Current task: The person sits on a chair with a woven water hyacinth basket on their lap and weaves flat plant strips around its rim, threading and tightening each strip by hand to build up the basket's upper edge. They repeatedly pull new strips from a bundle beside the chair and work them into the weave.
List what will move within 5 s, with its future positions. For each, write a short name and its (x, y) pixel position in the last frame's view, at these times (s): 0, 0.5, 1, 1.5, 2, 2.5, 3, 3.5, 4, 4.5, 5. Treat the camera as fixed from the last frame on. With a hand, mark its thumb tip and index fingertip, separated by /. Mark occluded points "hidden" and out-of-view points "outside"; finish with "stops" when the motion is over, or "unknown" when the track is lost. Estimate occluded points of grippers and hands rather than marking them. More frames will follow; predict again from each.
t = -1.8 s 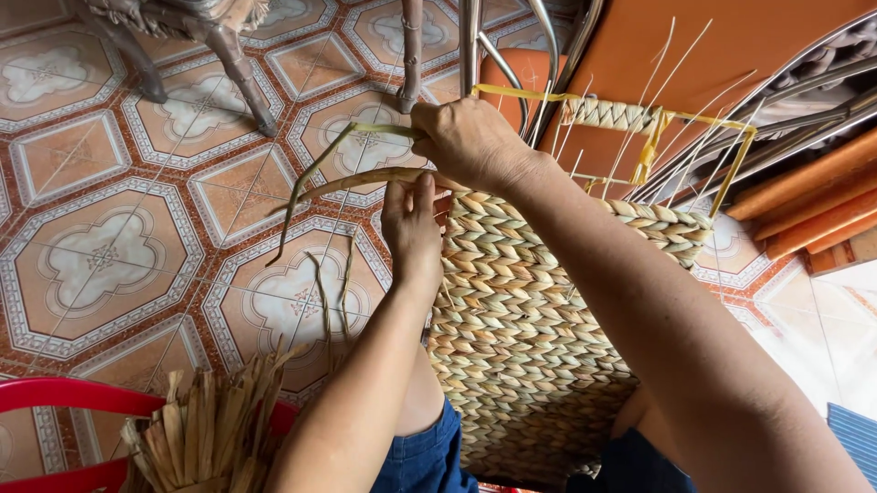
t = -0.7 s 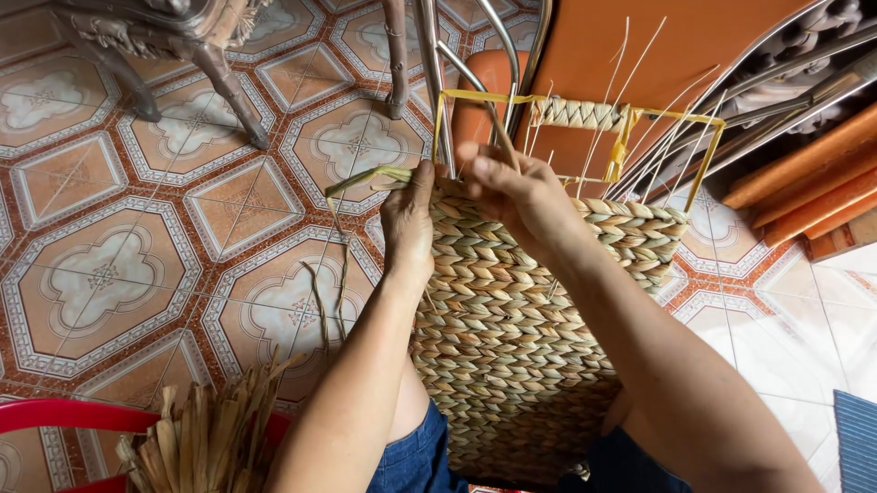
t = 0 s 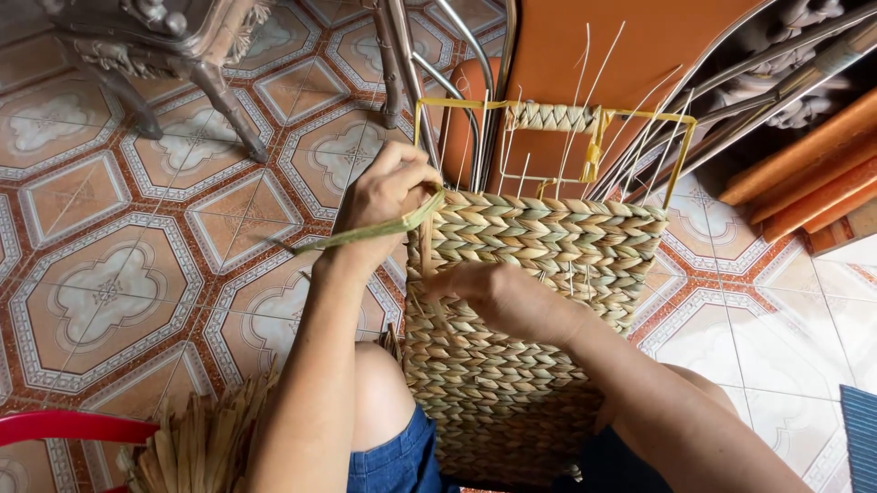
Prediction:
pale green plant strip: (370, 230) (509, 213) (544, 139) (604, 208) (578, 219) (632, 241) (486, 231) (511, 239) (455, 206) (517, 209) (515, 186)
tan plant strip: (428, 267) (476, 286) (474, 313) (477, 315) (495, 311) (568, 182) (483, 187) (505, 203) (502, 201) (510, 195) (626, 333)
left hand: (428, 185)/(436, 178) (433, 190)/(439, 182) (436, 185)/(434, 175) (439, 183)/(447, 180) (437, 170)/(439, 170) (456, 181)/(454, 180) (452, 182)/(453, 186) (442, 171)/(447, 161) (459, 186)/(459, 176) (465, 196)/(463, 190) (473, 195)/(473, 200)
right hand: (468, 294)/(427, 290) (512, 158)/(496, 173) (463, 191)/(458, 171) (464, 206)/(477, 177) (462, 237)/(456, 212) (507, 178)/(493, 159) (478, 197)/(483, 174) (530, 215)/(565, 220) (526, 208)/(535, 210) (555, 209)/(559, 208) (548, 174)/(556, 176)

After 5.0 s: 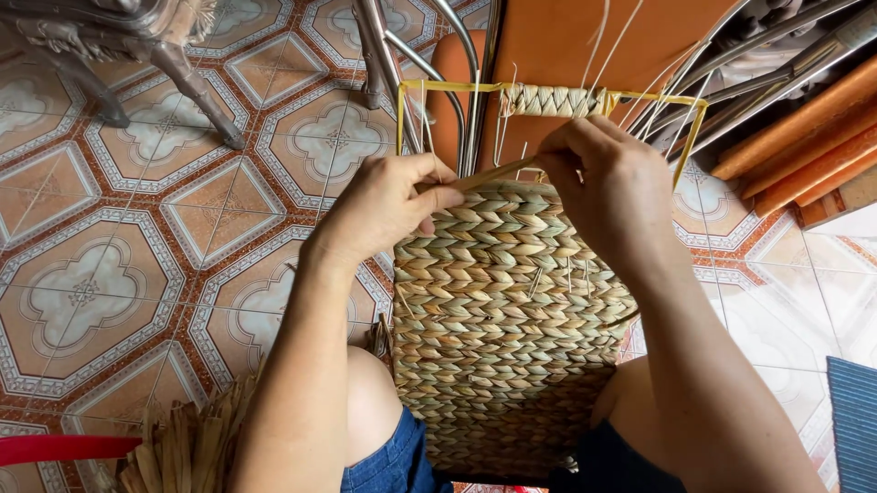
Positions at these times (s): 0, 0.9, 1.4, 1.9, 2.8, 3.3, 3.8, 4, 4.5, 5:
pale green plant strip: (500, 171) (558, 153) (598, 142) (527, 194) (491, 213) (561, 280) (554, 270) (501, 229) (631, 162) (547, 197)
tan plant strip: (619, 320) (533, 295) (494, 283) (515, 275) (522, 140) (535, 186) (531, 193) (562, 201) (517, 204) (557, 261)
left hand: (455, 184)/(455, 189) (446, 171)/(447, 169) (462, 185)/(464, 184) (461, 154)/(461, 157) (473, 171)/(473, 170) (501, 186)/(503, 181) (500, 172)/(488, 165) (503, 171)/(497, 168) (505, 171)/(499, 165) (523, 186)/(531, 181)
right hand: (533, 158)/(542, 160) (480, 171)/(469, 161) (525, 203)/(512, 171) (556, 207)/(588, 212) (506, 182)/(500, 173) (559, 192)/(571, 179) (554, 202)/(572, 196) (527, 241)/(535, 236) (532, 181)/(533, 159) (569, 204)/(585, 203)

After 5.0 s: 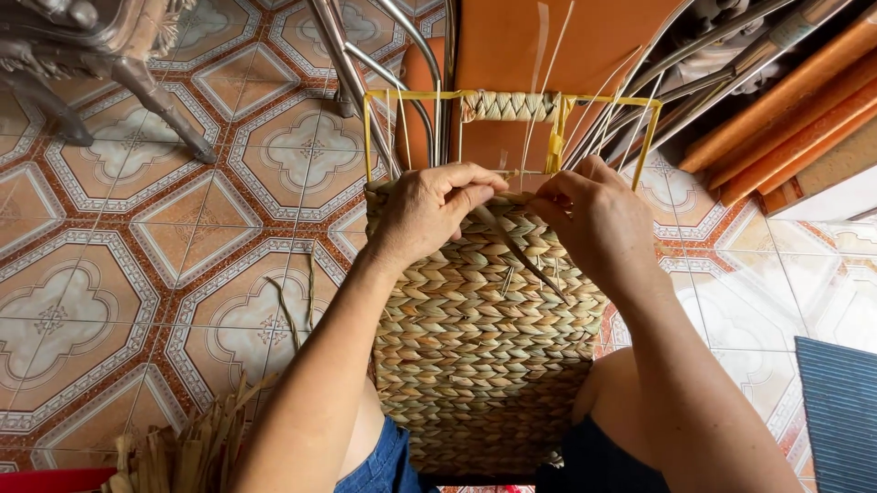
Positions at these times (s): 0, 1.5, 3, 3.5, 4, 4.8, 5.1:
pale green plant strip: (515, 197) (503, 217) (505, 193) (496, 198) (489, 200) (507, 208) (505, 216)
tan plant strip: (528, 260) (482, 176) hidden hidden hidden (507, 189) (506, 195)
left hand: (488, 189)/(496, 183) (485, 193)/(476, 187) (486, 180)/(481, 176) (486, 183)/(485, 174) (479, 185)/(484, 180) (489, 211)/(467, 179) (484, 198)/(469, 171)
right hand: (535, 203)/(551, 201) (504, 207)/(505, 169) (535, 173)/(528, 173) (516, 194)/(520, 179) (504, 190)/(517, 184) (528, 180)/(538, 180) (527, 178)/(536, 182)

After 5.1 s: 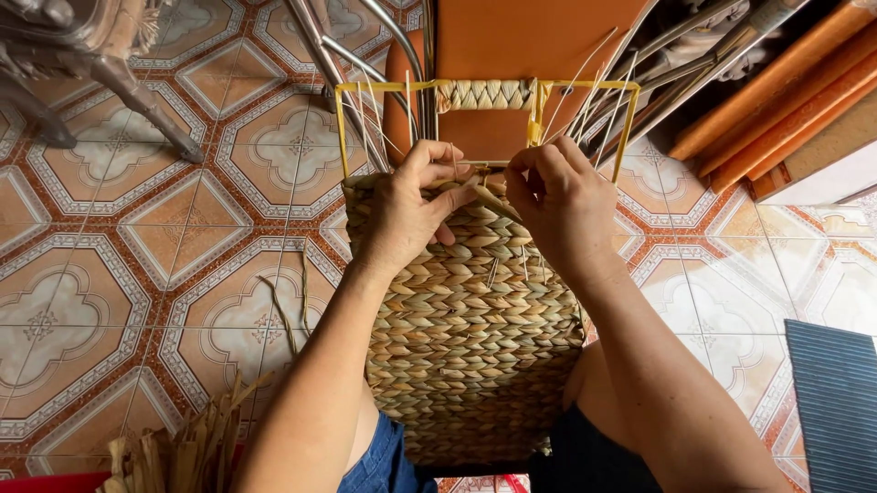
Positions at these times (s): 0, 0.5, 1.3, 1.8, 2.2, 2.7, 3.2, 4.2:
pale green plant strip: (496, 205) (511, 217) (540, 219) (537, 194) (579, 80) (594, 89) (551, 175) (545, 177)
tan plant strip: (496, 185) (506, 186) (548, 195) (549, 185) (516, 185) (493, 197) (548, 213) hidden
left hand: (473, 188)/(457, 162) (436, 181)/(438, 171) (456, 195)/(474, 177) (488, 193)/(512, 178) (493, 173)/(494, 170) (488, 173)/(489, 168) (515, 172)/(521, 171) (532, 175)/(531, 175)
right hand: (516, 167)/(524, 170) (531, 195)/(545, 195) (581, 202)/(585, 200) (579, 204)/(563, 208) (548, 179)/(534, 169) (503, 180)/(504, 178) (566, 186)/(562, 161) (580, 173)/(568, 171)

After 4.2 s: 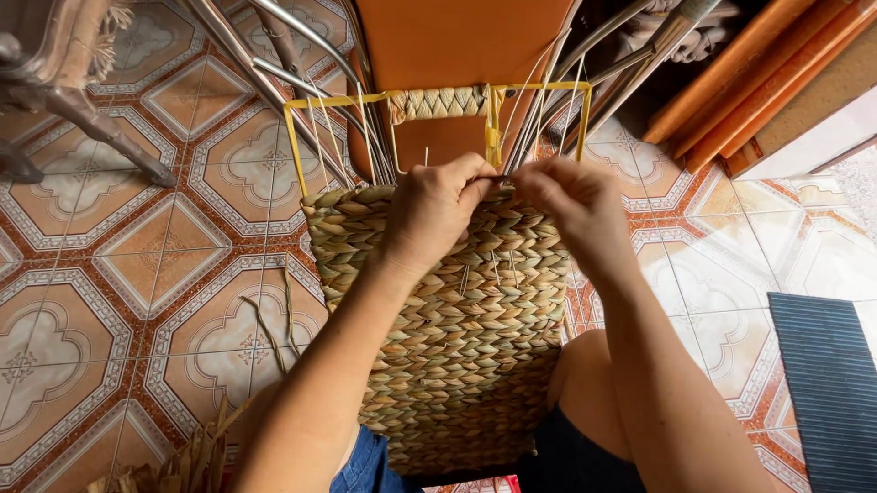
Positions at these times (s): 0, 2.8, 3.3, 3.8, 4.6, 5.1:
pale green plant strip: (504, 185) (530, 239) stops
long olive plant strip: hidden hidden hidden hidden (490, 227) (481, 352)
right hand: (535, 179)/(524, 178) (530, 175)/(542, 179) (527, 178)/(538, 179) (529, 175)/(540, 177) (572, 151)/(562, 151) (830, 226)/(832, 221)

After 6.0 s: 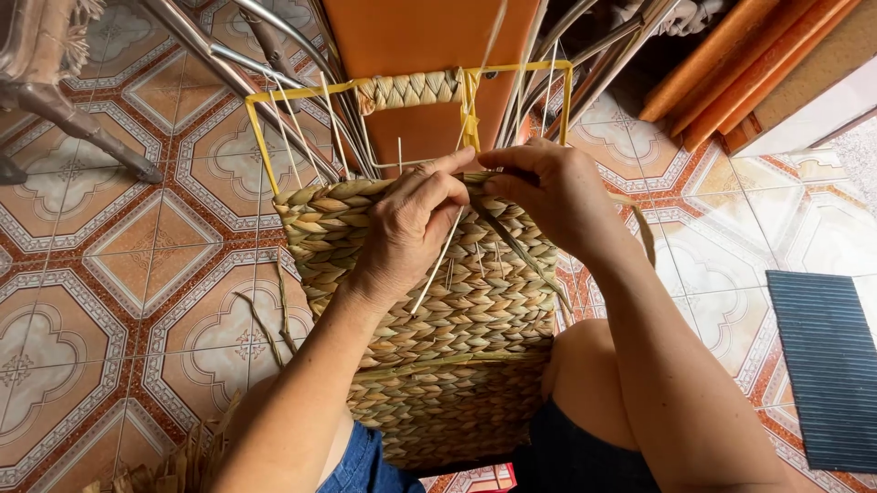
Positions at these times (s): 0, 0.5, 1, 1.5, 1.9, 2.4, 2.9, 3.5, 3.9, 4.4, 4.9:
pale green plant strip: (521, 251) (518, 218) (559, 146) (529, 178) (524, 181) (517, 178) (540, 198) (563, 219) (583, 225) (611, 190) (542, 185)
golden brown plant strip: (623, 203) (590, 175) (638, 226) (545, 243) (546, 238) (528, 195) (626, 134) (544, 182) (550, 177) (540, 199) (558, 221)
left hand: (465, 200)/(459, 198) (472, 159)/(465, 150) (484, 174)/(481, 167) (492, 170)/(495, 174) (500, 160)/(501, 163) (509, 184)/(511, 156) (511, 179)/(506, 171) (521, 173)/(529, 163) (515, 150)/(507, 129) (518, 177)/(523, 169) (526, 169)/(519, 165)
right hand: (493, 182)/(486, 161) (498, 217)/(507, 205) (516, 164)/(513, 147) (551, 169)/(542, 143) (548, 187)/(553, 178) (529, 202)/(531, 189) (537, 160)/(530, 138) (548, 192)/(562, 164) (575, 179)/(595, 177) (558, 172)/(558, 159) (561, 167)/(556, 169)

